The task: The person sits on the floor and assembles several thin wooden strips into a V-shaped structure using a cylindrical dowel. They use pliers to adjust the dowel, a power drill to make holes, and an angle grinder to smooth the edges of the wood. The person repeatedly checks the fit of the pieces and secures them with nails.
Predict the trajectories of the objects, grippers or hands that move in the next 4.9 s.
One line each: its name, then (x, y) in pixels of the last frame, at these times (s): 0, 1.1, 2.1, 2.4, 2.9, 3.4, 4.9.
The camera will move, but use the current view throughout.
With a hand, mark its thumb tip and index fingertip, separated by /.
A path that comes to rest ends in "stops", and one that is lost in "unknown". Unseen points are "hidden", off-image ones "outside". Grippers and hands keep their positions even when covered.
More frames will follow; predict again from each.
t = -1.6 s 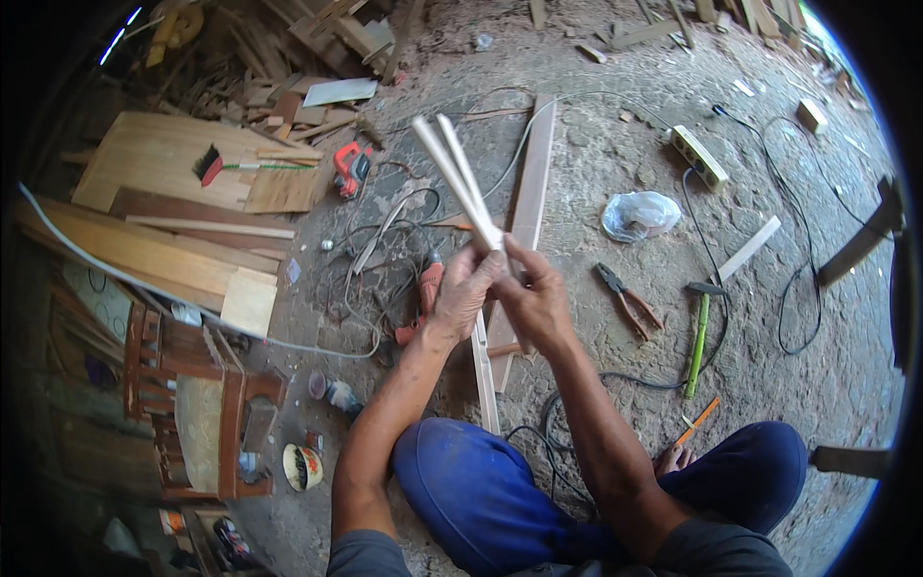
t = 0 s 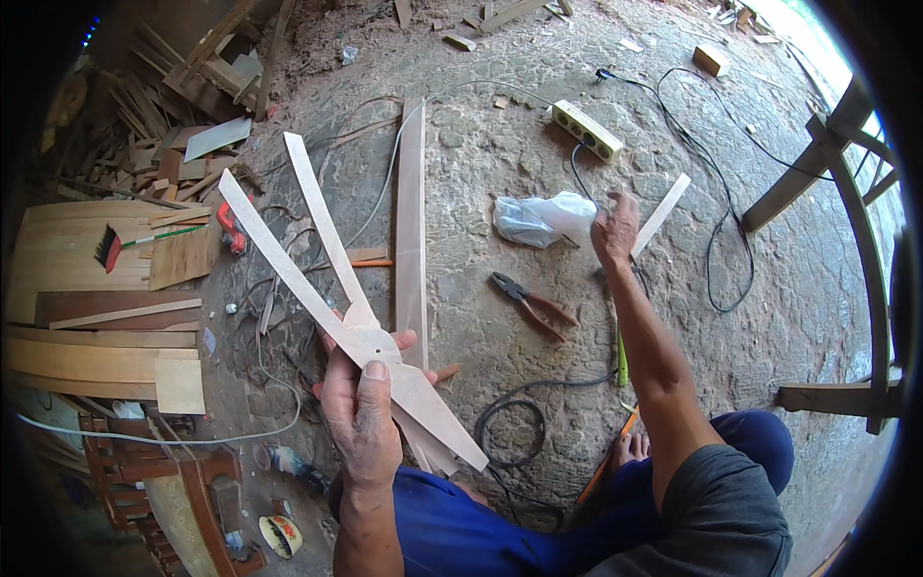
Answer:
crossed pair of wooden strips: (366, 343) (375, 343) (360, 318) (314, 316) (315, 316) (312, 327) (335, 329)
white plastic bag of nails: (545, 219) (529, 246) stops
thin metal nail: hidden hidden (503, 205) (408, 214) (366, 263) (429, 230) hidden
left hand: (372, 360)/(369, 318) (381, 360)/(382, 322) (363, 334)/(368, 302) (311, 335)/(324, 303) (313, 336)/(323, 305) (306, 351)/(312, 309) (333, 349)/(338, 312)
right hand: (599, 210)/(602, 195) (539, 227)/(541, 221) (510, 211)/(509, 213) (433, 220)/(431, 216) (378, 279)/(388, 219) (439, 240)/(437, 235) (534, 202)/(532, 205)

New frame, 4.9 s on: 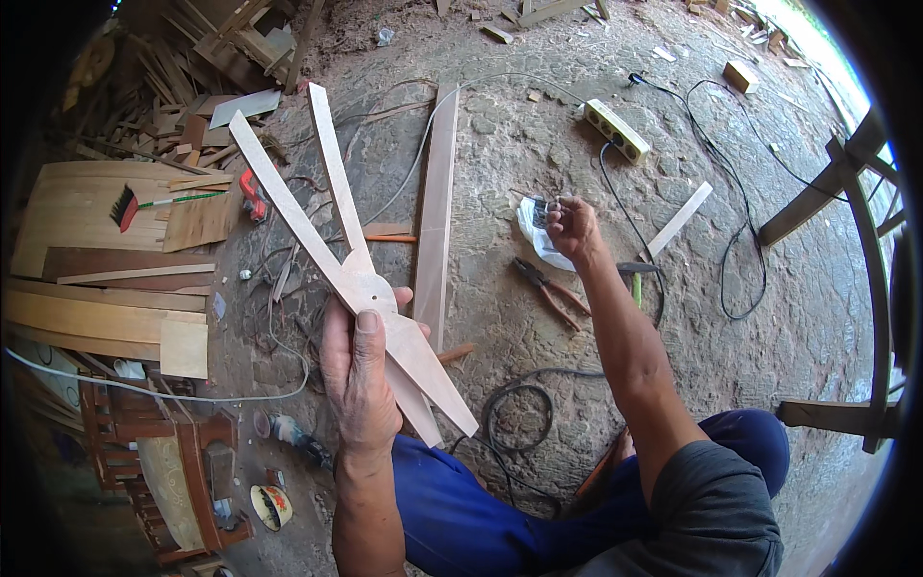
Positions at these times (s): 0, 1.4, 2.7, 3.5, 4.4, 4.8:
white plastic bag of nails: (545, 231) (552, 231) (574, 237) (551, 234) stops
right hand: (560, 198)/(558, 201) (543, 214)/(543, 209) (508, 213)/(502, 197) (563, 215)/(565, 212) (538, 209)/(542, 210) (546, 208)/(552, 213)

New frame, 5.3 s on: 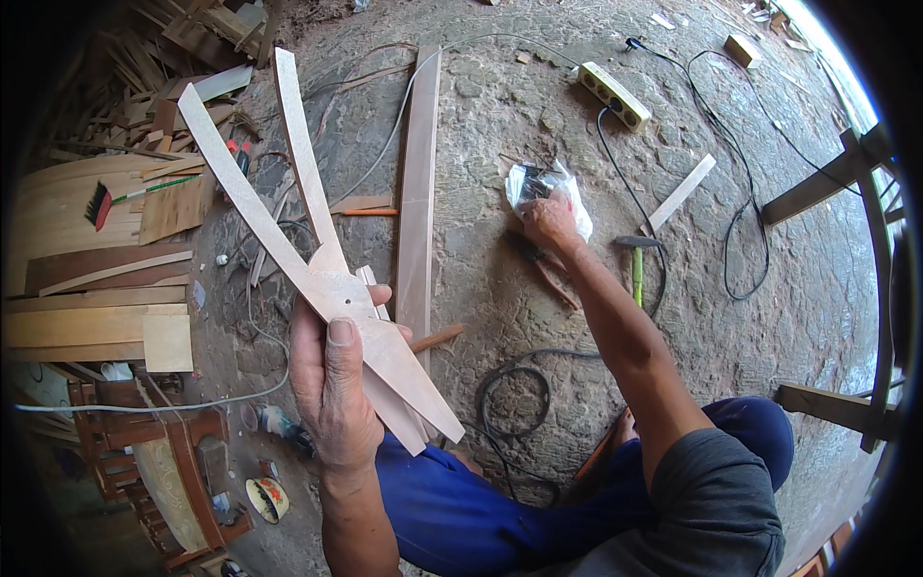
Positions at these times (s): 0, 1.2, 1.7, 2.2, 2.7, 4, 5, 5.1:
crossed pair of wooden strips: (339, 294) (346, 290) (334, 276) (307, 281) (325, 277) (354, 254) (422, 250) (425, 259)
thin metal nail: hidden hidden (453, 181) (338, 272) (352, 269) hidden hidden hidden
left hand: (334, 319)/(338, 270) (342, 318)/(345, 265) (327, 299)/(333, 261) (307, 309)/(320, 255) (354, 320)/(324, 244) (350, 291)/(356, 241) (390, 329)/(365, 314) (403, 346)/(372, 334)
right hand: (529, 212)/(521, 210) (517, 183)/(523, 182) (445, 194)/(451, 164) (365, 270)/(360, 253) (365, 261)/(369, 253) (380, 241)/(360, 241) (428, 259)/(428, 239) (433, 267)/(433, 251)

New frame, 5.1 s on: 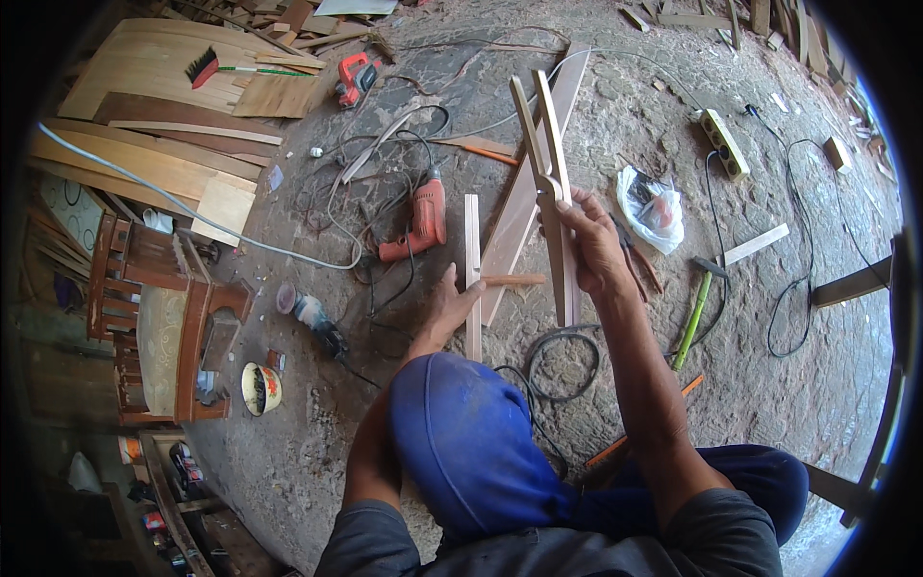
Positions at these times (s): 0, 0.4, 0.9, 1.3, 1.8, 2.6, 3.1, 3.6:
crossed pair of wooden strips: (552, 195) (548, 230) (546, 213) (551, 205) (555, 209) (541, 208) (503, 186) (533, 218)
wooden strip assembly with dowel: (473, 280) (467, 282) (452, 255) (454, 255) (474, 257) (476, 259) (504, 247) (550, 268)
left hand: (478, 281)/(449, 262) (471, 283)/(469, 290) (456, 261)/(459, 257) (460, 261)/(462, 253) (477, 264)/(479, 257) (483, 266)/(485, 262) (507, 252)/(506, 246) (537, 267)/(557, 266)
right hand: (559, 203)/(559, 193) (554, 234)/(551, 226) (550, 228)/(553, 213) (551, 228)/(558, 205) (554, 227)/(562, 206) (545, 227)/(554, 206) (514, 203)/(514, 189) (552, 230)/(536, 211)

